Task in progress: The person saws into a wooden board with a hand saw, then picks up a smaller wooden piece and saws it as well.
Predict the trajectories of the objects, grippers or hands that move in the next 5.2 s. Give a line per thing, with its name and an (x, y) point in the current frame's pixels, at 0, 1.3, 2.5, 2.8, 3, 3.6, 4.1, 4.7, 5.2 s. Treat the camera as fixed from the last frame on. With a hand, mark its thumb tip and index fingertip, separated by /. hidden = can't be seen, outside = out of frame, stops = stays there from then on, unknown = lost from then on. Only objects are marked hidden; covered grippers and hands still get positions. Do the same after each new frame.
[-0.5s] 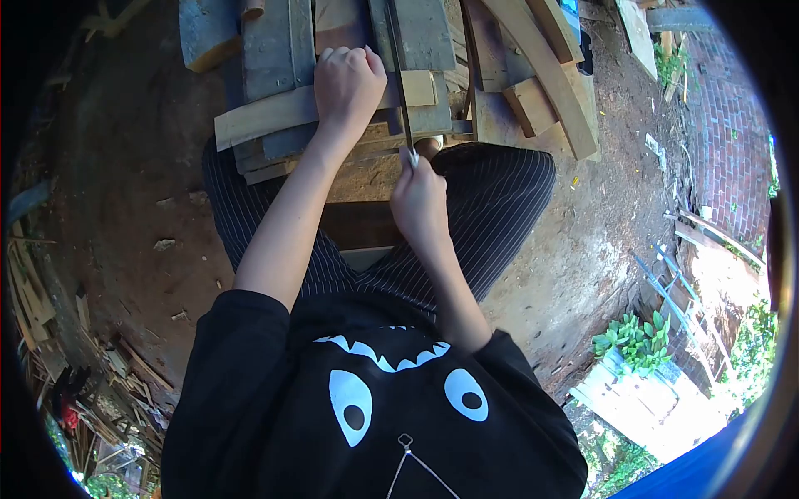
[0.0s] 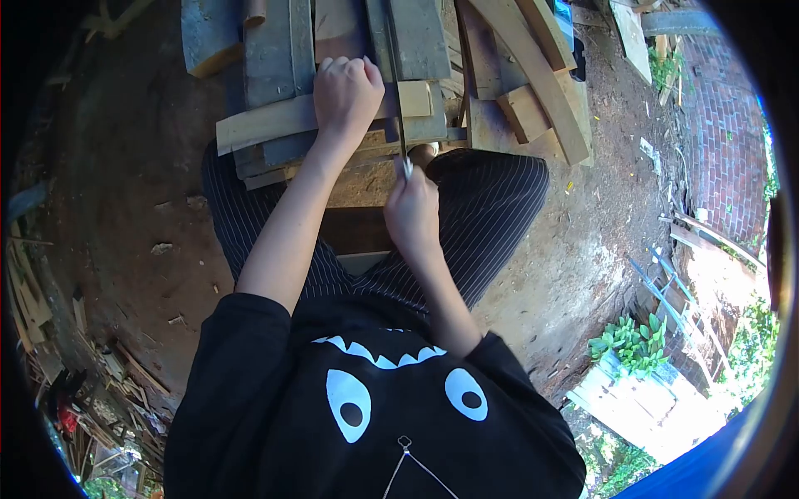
hand saw: (401, 115) (403, 135) (403, 125) (400, 102) (410, 159) (414, 152) (409, 149) (405, 120) (401, 106)
right hand: (399, 176)/(404, 181) (403, 204)/(407, 209) (407, 193)/(406, 196) (407, 167)/(403, 163) (414, 228)/(410, 224) (424, 218)/(420, 216) (409, 202)/(411, 210) (408, 178)/(405, 177) (403, 163)/(403, 169)

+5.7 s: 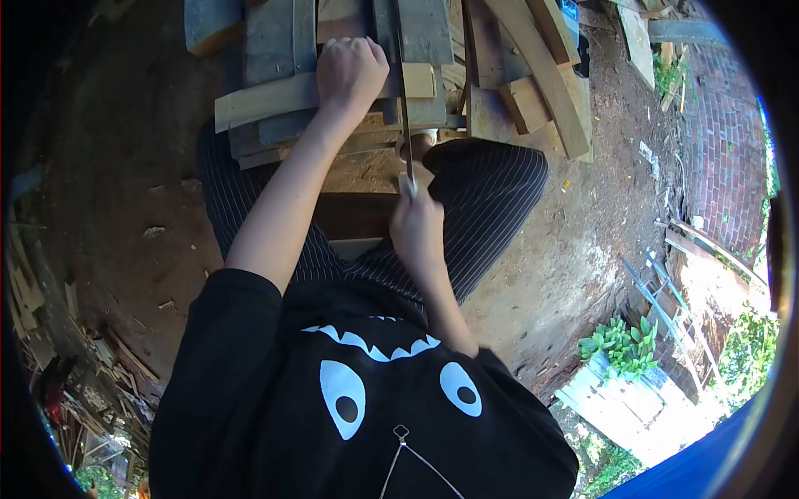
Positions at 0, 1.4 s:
hand saw: (406, 125) (494, 69)
light curved wooden board: (313, 90) (320, 142)
left hand: (371, 41)/(364, 58) (378, 73)/(357, 105)
right hand: (405, 192)/(406, 198) (438, 126)/(434, 127)

